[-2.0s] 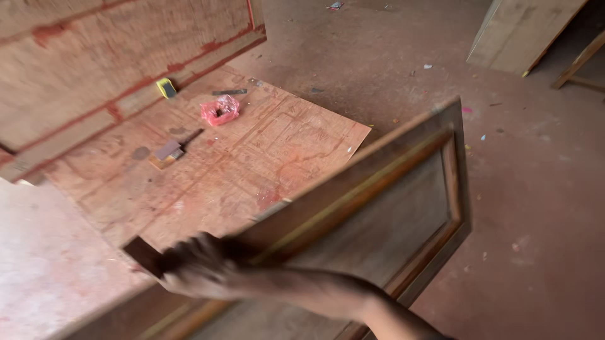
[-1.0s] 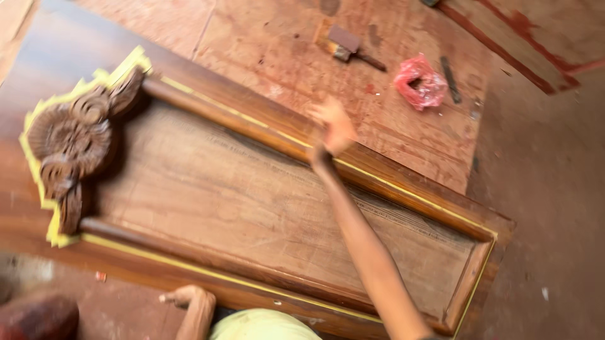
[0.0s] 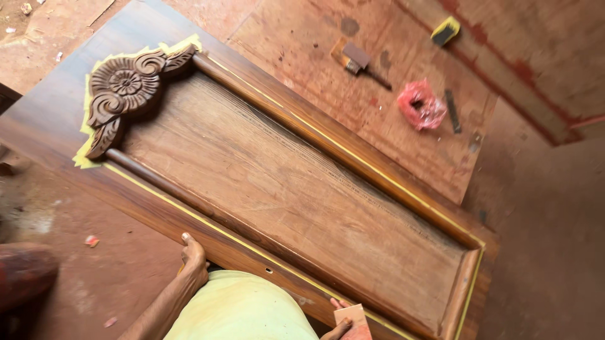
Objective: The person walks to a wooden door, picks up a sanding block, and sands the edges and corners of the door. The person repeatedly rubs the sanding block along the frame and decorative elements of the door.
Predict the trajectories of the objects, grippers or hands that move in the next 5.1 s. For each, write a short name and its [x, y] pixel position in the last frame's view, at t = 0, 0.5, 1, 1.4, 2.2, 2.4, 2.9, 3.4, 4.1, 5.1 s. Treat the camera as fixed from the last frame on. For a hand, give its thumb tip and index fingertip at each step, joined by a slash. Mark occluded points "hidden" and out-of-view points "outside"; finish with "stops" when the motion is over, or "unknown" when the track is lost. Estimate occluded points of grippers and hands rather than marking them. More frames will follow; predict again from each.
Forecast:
small flat reddish sanding/scraper card: [354, 323] [362, 294] [353, 296] [298, 279] [306, 189] [283, 198] [305, 208] [322, 191] [424, 123] [373, 252]
pink plastic bag of brown putty: [421, 105] [421, 105] [421, 105] [421, 105] [421, 105] [421, 105] [421, 105] [421, 105] [410, 114] [337, 232]
left hand: [184, 233]/[195, 246] [188, 230]/[198, 243] [203, 233]/[206, 229] [279, 263]/[281, 263] [168, 208]/[177, 217] [138, 207]/[148, 214] [142, 196]/[153, 203] [175, 190]/[183, 197] [228, 231]/[233, 235] [288, 208]/[286, 215]
right hand: [349, 294]/[336, 289] [352, 282]/[346, 276] [342, 288]/[331, 265] [283, 279]/[296, 269] [297, 190]/[295, 190] [286, 193]/[285, 195] [306, 208]/[308, 204] [328, 192]/[327, 186] [428, 121]/[428, 118] [374, 248]/[376, 243]

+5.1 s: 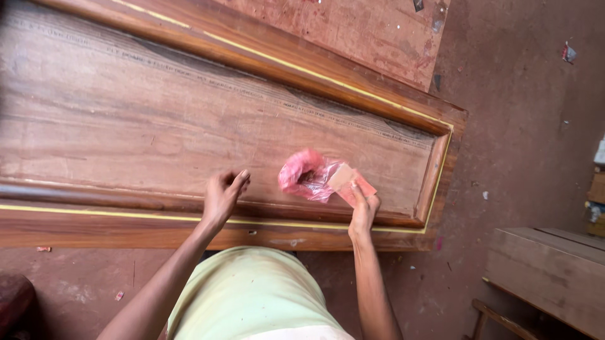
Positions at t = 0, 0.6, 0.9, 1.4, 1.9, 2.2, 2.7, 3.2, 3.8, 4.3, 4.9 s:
small flat reddish sanding/scraper card: [352, 185] [317, 188] [311, 186] [313, 189] [336, 196] [343, 219] [322, 230] [363, 181] [369, 181] [355, 177] [380, 188]
left hand: [250, 174]/[249, 179] [285, 165]/[278, 171] [293, 171]/[286, 174] [296, 169]/[291, 175] [279, 171]/[278, 177] [251, 180]/[253, 179] [245, 200]/[249, 195] [160, 181]/[157, 180] [157, 190]/[156, 188] stops
right hand: [353, 183]/[353, 174] [313, 181]/[312, 182] [306, 182]/[307, 186] [309, 186]/[307, 186] [336, 195]/[331, 192] [345, 222]/[344, 213] [328, 230]/[325, 222] [362, 186]/[362, 174] [368, 183]/[364, 175] [357, 183]/[352, 173] [372, 190]/[373, 184]

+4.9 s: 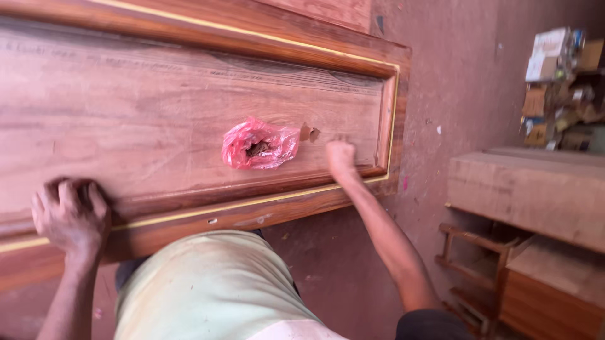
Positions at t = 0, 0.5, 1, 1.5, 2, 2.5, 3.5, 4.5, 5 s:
small flat reddish sanding/scraper card: [338, 143] [317, 145] [309, 195] [290, 201] [286, 192] [288, 194] [291, 196] [294, 195] [345, 188]
right hand: [331, 146]/[331, 140] [319, 149]/[311, 139] [311, 202]/[306, 187] [292, 204]/[289, 190] [286, 199]/[283, 186] [285, 206]/[284, 191] [291, 204]/[287, 190] [291, 202]/[289, 189] [342, 193]/[340, 182]

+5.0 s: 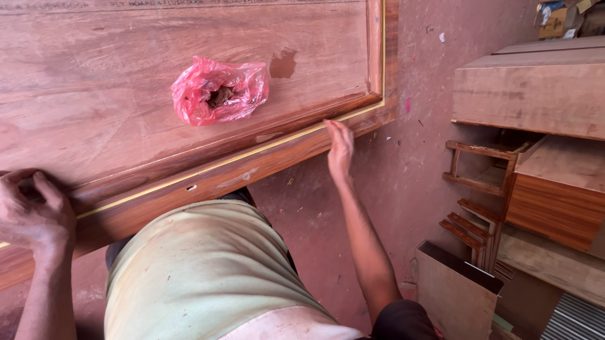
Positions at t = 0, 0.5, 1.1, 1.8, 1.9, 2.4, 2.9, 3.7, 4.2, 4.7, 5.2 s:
small flat reddish sanding/scraper card: [333, 127] [343, 122] [347, 119] [225, 170] [201, 178] [191, 182] [180, 185] [146, 203] [71, 223] [96, 217] [72, 224]
left hand: [39, 190]/[38, 186] [35, 188]/[33, 187] [38, 187]/[36, 184] [35, 208]/outside outside outside outside outside outside outside outside
right hand: [330, 133]/[325, 121] [344, 128]/[340, 115] [349, 124]/[345, 113] [236, 181]/[220, 166] [212, 190]/[198, 174] [196, 193]/[183, 176] [185, 195]/[175, 180] [158, 209]/[139, 197] [78, 227]/[56, 215] [108, 216]/[80, 209] [94, 229]/[57, 219]

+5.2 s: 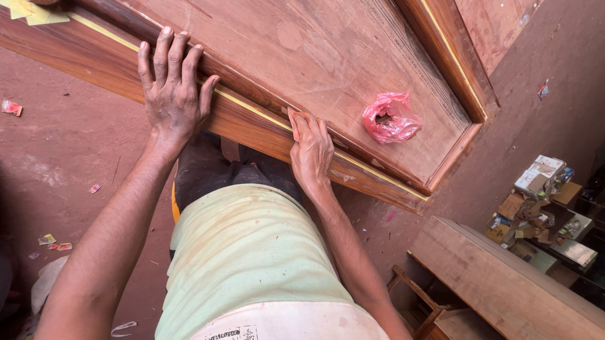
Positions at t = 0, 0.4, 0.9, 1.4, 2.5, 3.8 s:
small flat reddish sanding/scraper card: [296, 123] [311, 122] [307, 114] [301, 129] [309, 120] [363, 144]
right hand: [303, 136]/[294, 113] [314, 124]/[310, 115] [310, 117]/[301, 105] [304, 130]/[293, 116] [306, 128]/[292, 113] [365, 153]/[361, 140]

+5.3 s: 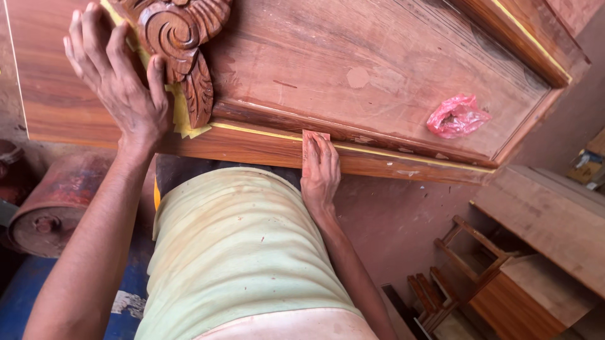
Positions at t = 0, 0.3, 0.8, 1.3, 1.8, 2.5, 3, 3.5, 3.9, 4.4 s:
small flat reddish sanding/scraper card: [315, 149] [317, 146] [307, 141] [306, 151] [292, 143] [312, 145] [281, 130] [232, 132] [232, 126] [246, 140]
left hand: [156, 57]/[121, 21] [158, 54]/[127, 24] [159, 50]/[129, 22] [160, 50]/[135, 21] [159, 53]/[132, 21] [158, 54]/[130, 23] [160, 52]/[129, 19] stops
right hand: [308, 150]/[308, 134] [313, 155]/[314, 139] [307, 151]/[306, 128] [306, 158]/[308, 142] [294, 153]/[295, 134] [309, 155]/[313, 138] [288, 137]/[285, 124] [230, 143]/[228, 120] [238, 146]/[231, 113] [243, 144]/[244, 124]

